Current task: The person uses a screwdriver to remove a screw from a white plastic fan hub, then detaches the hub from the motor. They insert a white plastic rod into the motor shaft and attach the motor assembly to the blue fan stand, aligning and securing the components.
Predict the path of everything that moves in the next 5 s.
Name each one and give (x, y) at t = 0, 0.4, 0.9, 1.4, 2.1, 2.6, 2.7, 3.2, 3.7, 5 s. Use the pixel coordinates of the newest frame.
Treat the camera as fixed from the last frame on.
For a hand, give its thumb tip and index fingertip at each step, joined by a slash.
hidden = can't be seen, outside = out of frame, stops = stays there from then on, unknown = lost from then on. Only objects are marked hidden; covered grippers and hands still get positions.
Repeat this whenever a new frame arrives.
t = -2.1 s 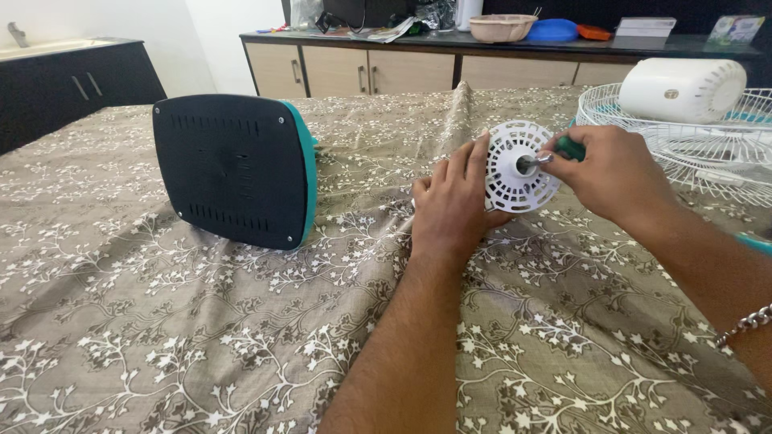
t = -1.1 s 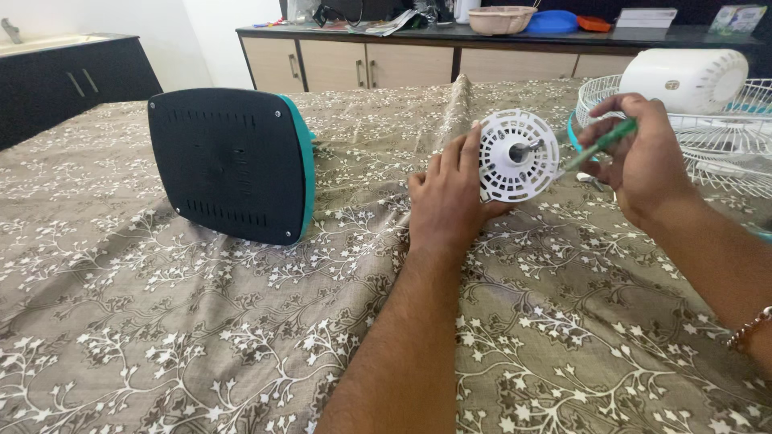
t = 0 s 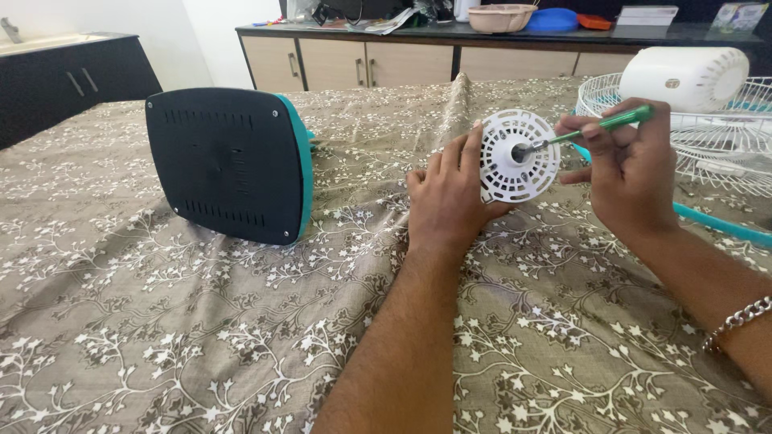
green-handled screwdriver: (594, 128) (590, 127) (584, 129) (574, 127) (571, 119) (576, 127) (575, 129) (590, 119) (597, 118) (573, 126)
left hand: (515, 217)/(475, 128) (514, 216)/(474, 126) (513, 217)/(474, 127) (517, 215)/(474, 125) (519, 207)/(469, 121) (510, 219)/(486, 126) (512, 217)/(481, 126) (524, 215)/(484, 125) (525, 212)/(486, 122) (524, 222)/(492, 126)
right hand: (588, 126)/(608, 112) (579, 124)/(618, 106) (574, 122)/(606, 85) (588, 131)/(589, 86) (582, 119)/(596, 75) (590, 133)/(609, 96) (580, 127)/(598, 102) (587, 126)/(615, 82) (603, 118)/(629, 76) (575, 125)/(588, 92)

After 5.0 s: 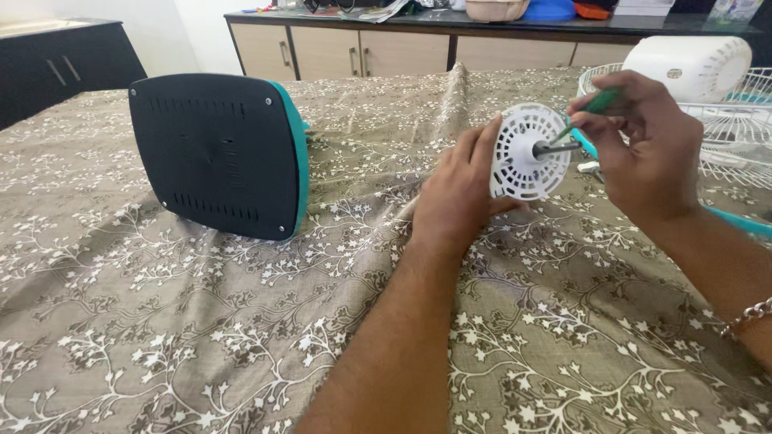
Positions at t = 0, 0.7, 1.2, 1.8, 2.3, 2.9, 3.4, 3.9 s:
green-handled screwdriver: (581, 117) (591, 118) (592, 112) (588, 111) (593, 113) (591, 112) (690, 68) (696, 160)
left hand: (526, 217)/(495, 116) (524, 207)/(485, 112) (521, 204)/(483, 114) (517, 203)/(480, 113) (518, 206)/(486, 112) (523, 209)/(485, 115) (523, 207)/(487, 113) (522, 211)/(477, 117)
right hand: (583, 116)/(598, 80) (616, 118)/(643, 66) (601, 115)/(630, 67) (601, 111)/(626, 63) (603, 104)/(620, 63) (602, 116)/(627, 69) (670, 72)/(661, 73) (663, 189)/(676, 189)

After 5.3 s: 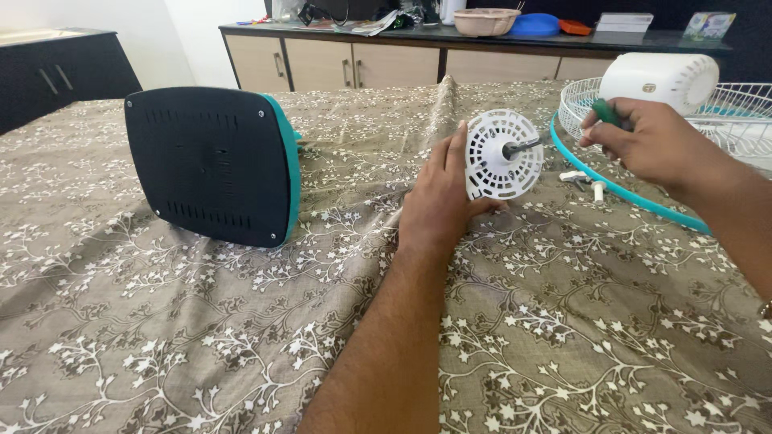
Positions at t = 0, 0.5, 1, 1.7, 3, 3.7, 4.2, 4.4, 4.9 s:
green-handled screwdriver: (607, 116) (583, 189) (573, 210) stops
small metal screw: hidden hidden (556, 148) hidden (484, 166) stops
right hand: (589, 130)/(584, 133) (562, 207)/(561, 202) (570, 161)/(567, 152) (503, 148)/(498, 135) (498, 175)/(498, 170) (497, 179)/(497, 170) (497, 177)/(495, 163) (490, 167)/(490, 143) (557, 127)/(571, 133)

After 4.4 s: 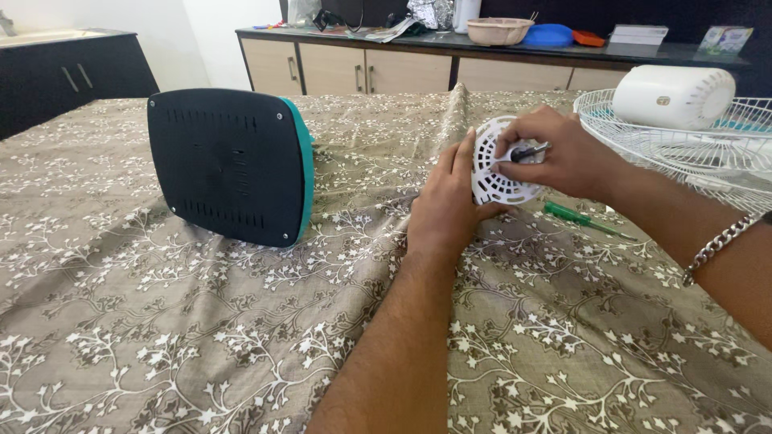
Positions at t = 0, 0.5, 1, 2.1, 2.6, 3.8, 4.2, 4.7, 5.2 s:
green-handled screwdriver: (583, 222) (583, 222) (580, 162) (540, 135) (541, 141) (527, 150) (525, 150) (527, 148) (519, 153)
right hand: (501, 176)/(502, 152) (570, 139)/(584, 144) (576, 168)/(570, 163) (532, 137)/(536, 129) (524, 153)/(531, 137) (517, 159)/(518, 125) (516, 158)/(517, 122) (529, 156)/(530, 116) (523, 161)/(519, 124)

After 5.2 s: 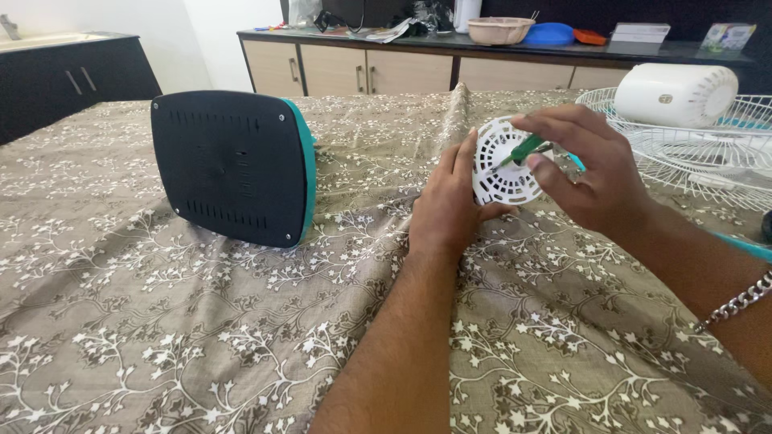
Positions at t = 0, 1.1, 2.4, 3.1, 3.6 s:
green-handled screwdriver: (521, 152) (520, 151) (526, 152) (524, 160) (639, 75)
right hand: (525, 160)/(521, 123) (515, 157)/(508, 123) (526, 149)/(525, 114) (516, 172)/(519, 136) (633, 76)/(618, 67)

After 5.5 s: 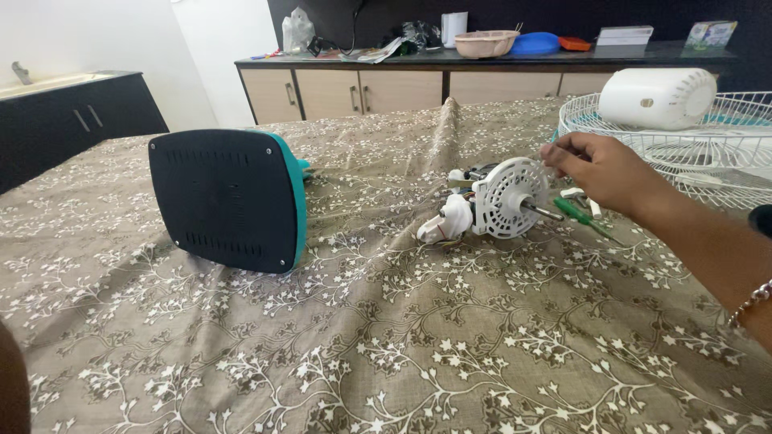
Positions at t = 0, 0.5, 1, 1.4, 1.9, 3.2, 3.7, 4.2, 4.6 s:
right hand: (546, 153)/(547, 160) (498, 177)/(510, 148) (495, 226)/(511, 154) (503, 219)/(513, 155) (501, 221)/(518, 154) (506, 195)/(530, 157) (551, 168)/(533, 169) (536, 187)/(532, 184) (524, 198)/(528, 186)

